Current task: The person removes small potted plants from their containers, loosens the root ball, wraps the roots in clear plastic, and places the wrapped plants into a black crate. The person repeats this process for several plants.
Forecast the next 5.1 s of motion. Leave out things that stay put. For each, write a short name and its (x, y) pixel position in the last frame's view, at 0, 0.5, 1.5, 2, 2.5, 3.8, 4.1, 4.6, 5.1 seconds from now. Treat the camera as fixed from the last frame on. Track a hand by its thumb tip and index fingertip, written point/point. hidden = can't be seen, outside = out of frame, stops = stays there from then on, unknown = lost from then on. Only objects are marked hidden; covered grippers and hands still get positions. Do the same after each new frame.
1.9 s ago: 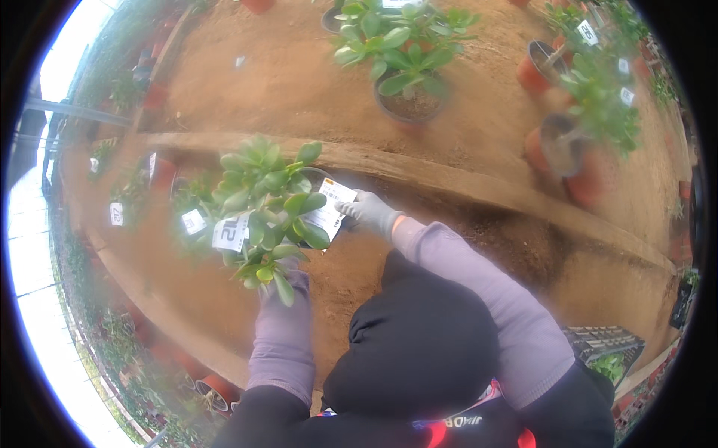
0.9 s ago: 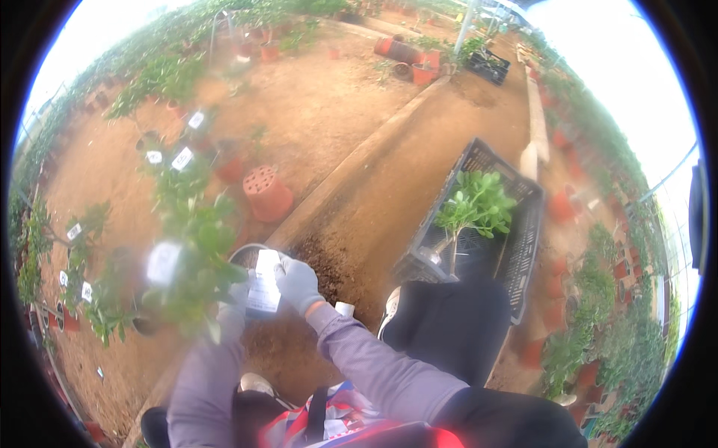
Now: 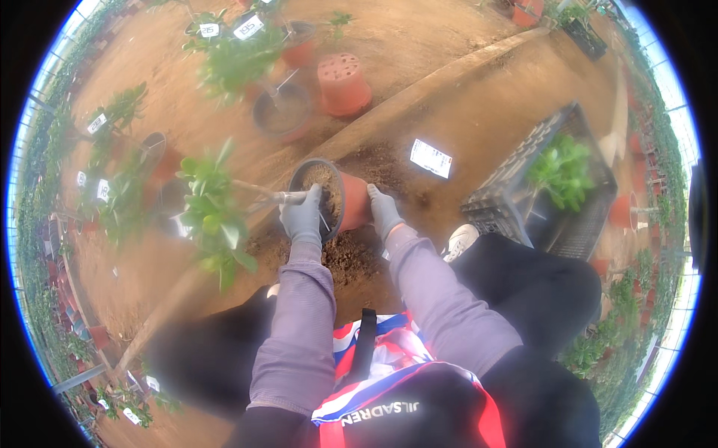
jade plant tagged 212: (241, 204) (252, 249) (258, 232) (263, 220) (262, 218) (242, 188) (225, 198) (241, 202) (245, 204)
terracotta-colored plastic pot: (334, 200) (336, 247) (337, 247) (341, 238) (338, 243) (336, 184) (326, 178) (383, 49) (334, 83)
left hand: (315, 189)/(303, 192) (320, 236)/(310, 228) (325, 242)/(316, 242) (333, 238)/(325, 232) (328, 235)/(320, 227) (317, 164)/(329, 145) (301, 162)/(313, 140) (275, 173)/(293, 149) (292, 179)/(305, 163)
right hand: (371, 186)/(366, 190) (369, 233)/(360, 231) (377, 230)/(364, 227) (372, 240)/(372, 235) (381, 226)/(370, 219) (373, 209)/(389, 105) (369, 192)/(374, 97) (399, 41)/(408, 0) (337, 79)/(336, 56)

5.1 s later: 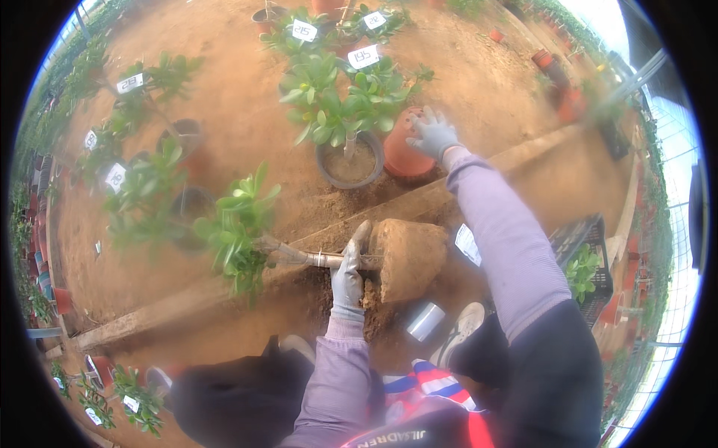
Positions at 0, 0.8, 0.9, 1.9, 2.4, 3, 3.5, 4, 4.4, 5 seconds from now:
jade plant tagged 212: (286, 249) (310, 217) (309, 217) (286, 231) (291, 232) (285, 227) (277, 201) (278, 205) (277, 186) (295, 176)
left hand: (349, 240)/(363, 224) (349, 259)/(358, 250) (347, 261)/(357, 252) (346, 259)/(343, 254) (348, 269)/(346, 257) (350, 256)/(347, 252) (359, 273)/(369, 245) (359, 275)/(364, 263) (356, 253)/(354, 248) (362, 261)/(365, 252)
right hand: (409, 139)/(414, 114) (405, 281)/(390, 262) (398, 285)/(388, 263) (378, 309)/(392, 250) (370, 298)/(384, 254) (387, 312)/(401, 252) (416, 323)/(404, 248) (380, 284)/(393, 252) (396, 304)/(404, 244) (373, 309)/(396, 252)

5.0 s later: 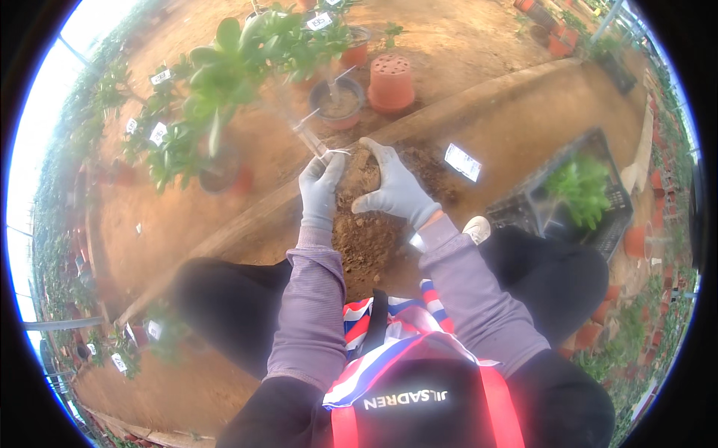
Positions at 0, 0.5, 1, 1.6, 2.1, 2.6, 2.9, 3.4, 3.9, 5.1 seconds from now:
jade plant tagged 212: (278, 99) (283, 101) (265, 114) (293, 100) (285, 101) (297, 106) (300, 108) (305, 108) (307, 109) (327, 129)
roll of clear plastic wrap: (417, 240) (417, 240) (417, 240) (417, 240) (417, 240) (417, 240) (417, 240) (417, 240) (416, 234) (368, 229)
left hand: (339, 155)/(342, 151) (339, 162)/(340, 160) (329, 155)/(329, 151) (343, 156)/(344, 155) (344, 161)/(344, 156) (347, 159)/(347, 152) (351, 159)/(351, 154) (354, 158)/(354, 152) (357, 160)/(357, 158) (375, 186)/(371, 185)
right hand: (354, 195)/(368, 147) (369, 160)/(366, 150) (339, 203)/(353, 150) (357, 168)/(372, 160) (380, 178)/(374, 166) (438, 237)/(445, 237) (431, 239)/(440, 234) (451, 230)/(453, 232) (439, 235)/(436, 238) (382, 240)/(390, 229)

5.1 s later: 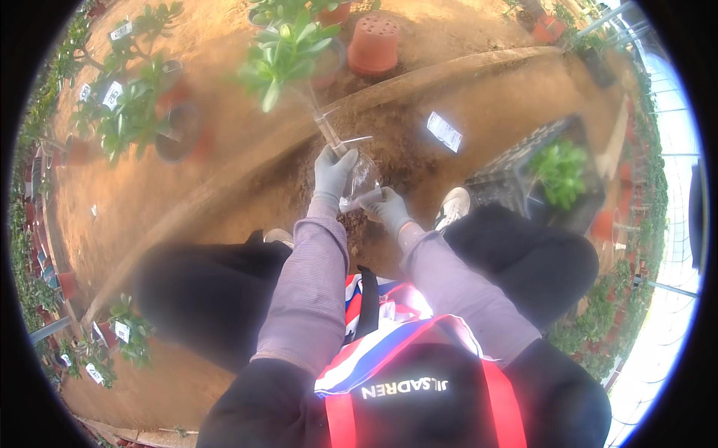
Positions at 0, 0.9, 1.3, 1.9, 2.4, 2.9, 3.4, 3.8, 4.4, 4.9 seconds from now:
jade plant tagged 212: (305, 87) outside outside outside outside outside outside outside outside outside
roll of clear plastic wrap: (362, 199) (332, 7) (351, 42) (378, 23) (377, 19) (357, 17) (369, 26) (367, 31) (343, 8) (352, 18)
left hand: (355, 151)/(350, 150) (317, 8)/(322, 2) (299, 24)/(298, 23) (325, 36)/(332, 26) (329, 37)/(325, 29) (312, 29)/(305, 26) (320, 37)/(314, 32) (315, 39)/(313, 32) (289, 20)/(285, 13) (292, 29)/(287, 22)
right hand: (359, 208)/(366, 197) (355, 37)/(350, 9) (347, 62)/(348, 48) (385, 60)/(385, 40) (389, 65)/(414, 49) (390, 80)/(392, 84) (391, 67)/(400, 81) (402, 82)/(398, 78) (425, 94)/(412, 95) (399, 74)/(394, 78)

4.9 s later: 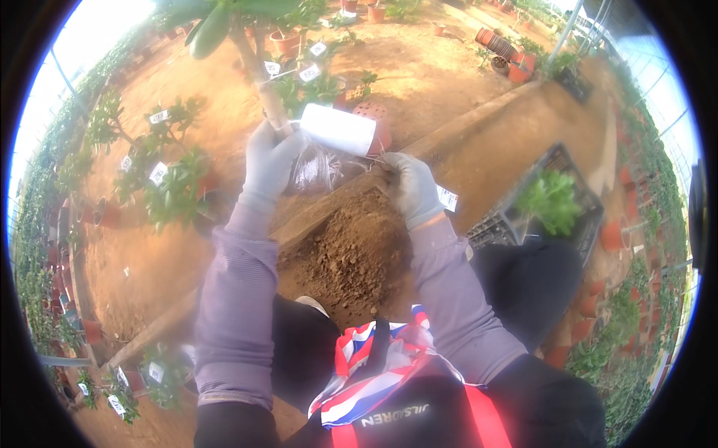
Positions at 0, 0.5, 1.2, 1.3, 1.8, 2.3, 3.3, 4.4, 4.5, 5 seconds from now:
jade plant tagged 212: (252, 54) (268, 61) (291, 53) (285, 54) (274, 54) (281, 41) (305, 28) (334, 29) (332, 25) (250, 48)
roll of clear plastic wrap: (338, 129) (349, 130) (371, 110) (368, 107) (361, 97) (352, 109) (384, 98) (390, 86) (391, 89) (356, 212)
left hand: (301, 135)/(297, 129) (313, 138)/(310, 130) (335, 129)/(338, 107) (337, 130)/(336, 112) (318, 122)/(316, 117) (321, 120)/(319, 106) (349, 114)/(351, 89) (344, 128)/(350, 93) (349, 124)/(351, 103) (296, 97)/(327, 99)
right hand: (384, 158)/(381, 162) (366, 132)/(356, 130) (379, 129)/(365, 115) (379, 121)/(368, 107) (366, 129)/(355, 117) (351, 131)/(362, 104) (386, 125)/(386, 99) (394, 105)/(377, 90) (396, 111)/(372, 90) (354, 209)/(354, 197)

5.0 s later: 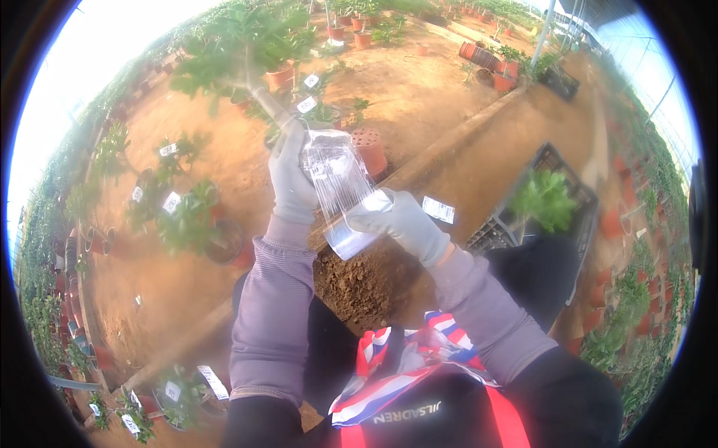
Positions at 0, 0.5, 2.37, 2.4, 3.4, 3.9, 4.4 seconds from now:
jade plant tagged 212: (255, 85) (314, 106) (322, 116) (327, 114) (508, 34) (598, 137) (592, 198)
white printed paper label: (438, 209) (438, 209) (428, 169) (423, 165) (536, 169) (614, 179) (609, 193)
roll of clear plastic wrap: (359, 224) hidden (424, 273) (424, 273) (424, 273) hidden hidden
left hand: (298, 128)/(326, 128) (333, 171)/(353, 177) (346, 168)/(367, 186) (346, 168)/(368, 185) (503, 108)/(503, 115) (539, 161)/(545, 149) (560, 190)/(562, 179)
right hand: (357, 223)/(357, 214) (419, 261)/(427, 254) (432, 193)/(433, 191) (427, 188)/(429, 186) (485, 169)/(510, 110) (555, 208)/(566, 167) (561, 248)/(568, 222)

